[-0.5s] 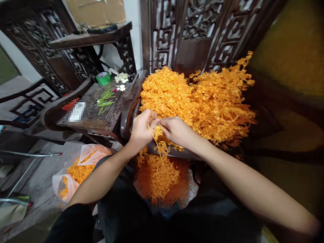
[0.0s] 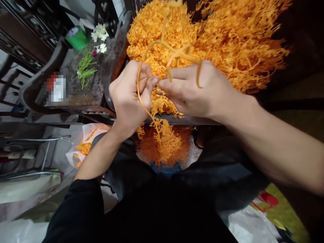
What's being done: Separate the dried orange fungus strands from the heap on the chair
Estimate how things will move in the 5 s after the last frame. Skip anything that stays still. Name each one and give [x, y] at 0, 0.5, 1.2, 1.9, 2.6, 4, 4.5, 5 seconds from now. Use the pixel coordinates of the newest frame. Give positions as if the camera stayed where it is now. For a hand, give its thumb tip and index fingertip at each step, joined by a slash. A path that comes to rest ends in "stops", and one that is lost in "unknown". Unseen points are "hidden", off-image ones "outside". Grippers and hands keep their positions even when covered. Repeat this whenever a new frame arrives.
branching orange fungus strand: [147, 101] [146, 112] [146, 125] [141, 109] [146, 111] [89, 50] [74, 52] [103, 63]
right hand: [165, 91]/[162, 94] [212, 54]/[214, 42] [147, 100]/[152, 100] [151, 87]/[156, 88] [191, 20]/[189, 47] [192, 54]/[181, 54] [203, 32]/[203, 49] [149, 92]/[154, 99]

